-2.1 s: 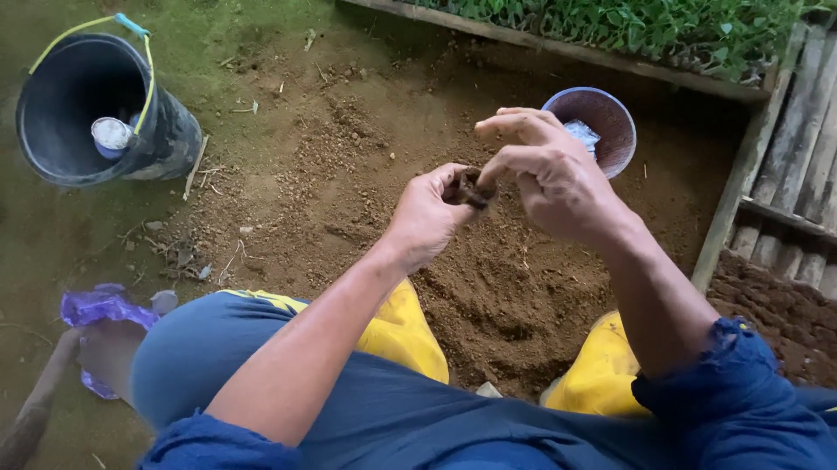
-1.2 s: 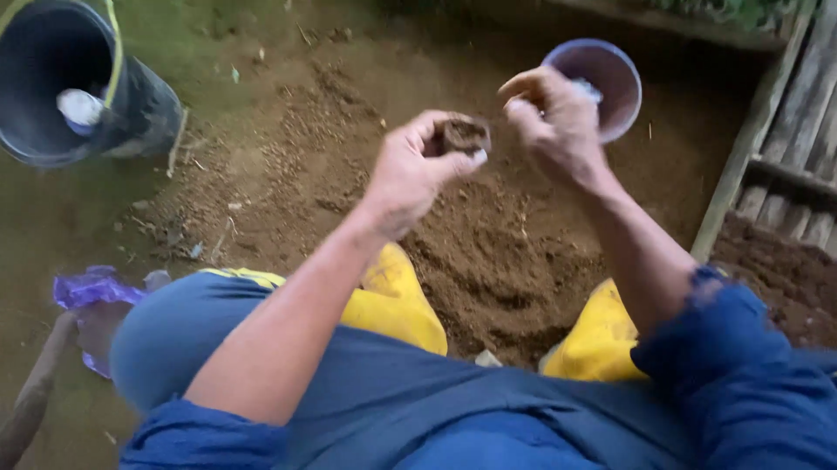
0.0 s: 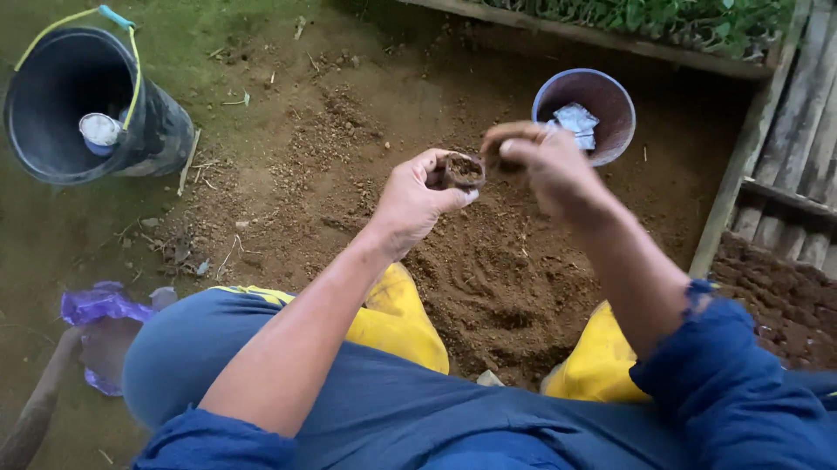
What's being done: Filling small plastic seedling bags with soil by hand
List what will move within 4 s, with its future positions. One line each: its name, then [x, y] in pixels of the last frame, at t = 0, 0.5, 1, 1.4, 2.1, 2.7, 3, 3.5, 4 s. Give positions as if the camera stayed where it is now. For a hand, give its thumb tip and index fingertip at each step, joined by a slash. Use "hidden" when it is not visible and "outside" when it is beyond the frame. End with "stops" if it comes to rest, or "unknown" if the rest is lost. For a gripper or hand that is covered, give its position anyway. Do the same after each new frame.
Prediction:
small soil-filled plastic seedling bag: [462, 172] [466, 175] [453, 169] [456, 170] [450, 167] [455, 181] [486, 178] outside [815, 268]
left hand: [476, 202]/[469, 161] [482, 203]/[477, 166] [478, 197]/[471, 155] [486, 197]/[473, 155] [475, 188]/[460, 137] [462, 207]/[450, 129] [460, 209]/[446, 141] [465, 231]/[446, 177] [459, 241]/[446, 196]
right hand: [501, 152]/[490, 135] [472, 136]/[457, 118] [518, 162]/[459, 141] [519, 164]/[460, 154] [492, 166]/[460, 126] [469, 201]/[466, 164] [481, 202]/[488, 175] outside [813, 273]/[813, 269]

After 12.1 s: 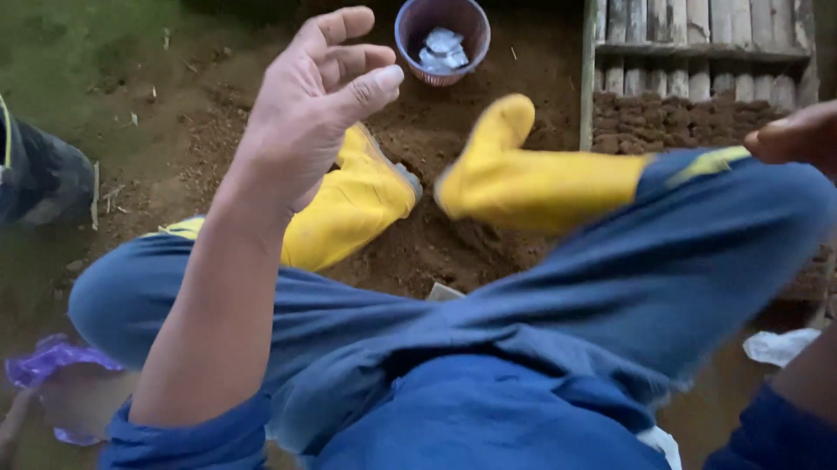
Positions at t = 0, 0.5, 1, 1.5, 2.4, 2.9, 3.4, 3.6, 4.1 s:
small empty clear plastic seedling bag: hidden hidden hidden hidden hidden hidden [462, 24] [446, 1] [374, 34]
left hand: [387, 81]/[370, 20] [368, 90]/[341, 24] [352, 85]/[334, 28] [314, 44]/outside [372, 38]/outside [371, 46]/[345, 14] [366, 60]/[347, 33] [368, 64]/[351, 43] [377, 44]/[380, 42]
right hand: [805, 163]/[778, 139] [815, 117]/[781, 48] [771, 96]/[755, 21] outside [464, 61]/[450, 51] [468, 45]/[469, 53] [477, 21]/[474, 29] [461, 11]/[459, 13] [385, 22]/[384, 32]

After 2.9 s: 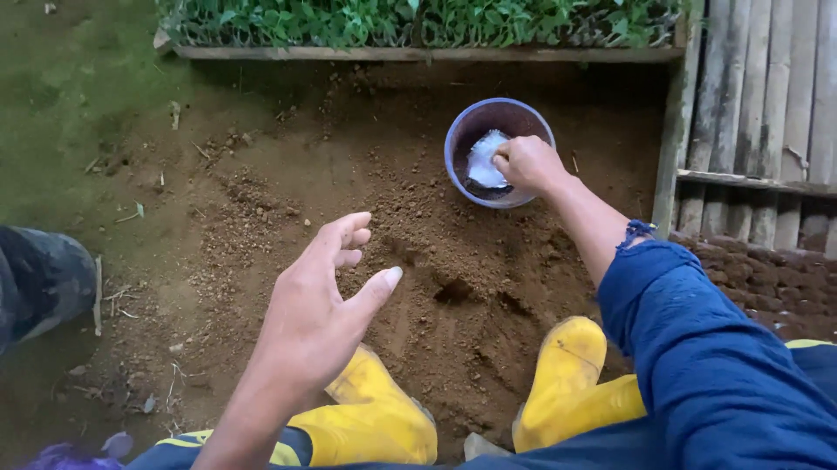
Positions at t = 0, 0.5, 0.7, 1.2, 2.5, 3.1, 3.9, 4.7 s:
small empty clear plastic seedling bag: hidden [494, 145] [478, 132] [396, 240] [386, 248] [378, 244] [352, 231] [374, 215]
left hand: [391, 284]/[362, 223] [385, 287]/[364, 232] [387, 273]/[368, 232] [398, 253]/[402, 248] [369, 213]/[384, 238] [366, 215]/[372, 220] [305, 201]/[360, 228] [357, 219]/[367, 224]
right hand: [500, 161]/[500, 164] [511, 146]/[507, 149] [495, 146]/[492, 143] [409, 232]/[407, 234] [376, 204]/[401, 233] [376, 214]/[386, 224] [373, 212]/[380, 222] [403, 181]/[380, 180]

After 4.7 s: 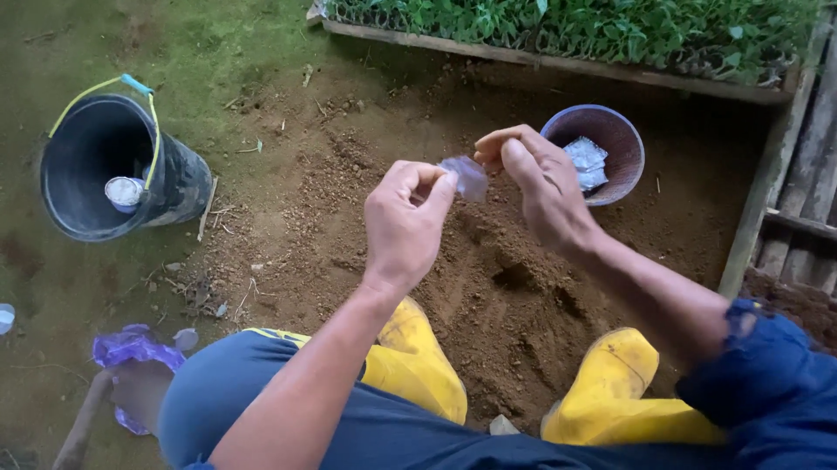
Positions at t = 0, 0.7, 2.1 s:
left hand: [449, 178]/[455, 186] [462, 203]/[462, 199] [444, 194]/[460, 179]
right hand: [500, 149]/[475, 149] [480, 172]/[476, 175] [481, 177]/[477, 181]

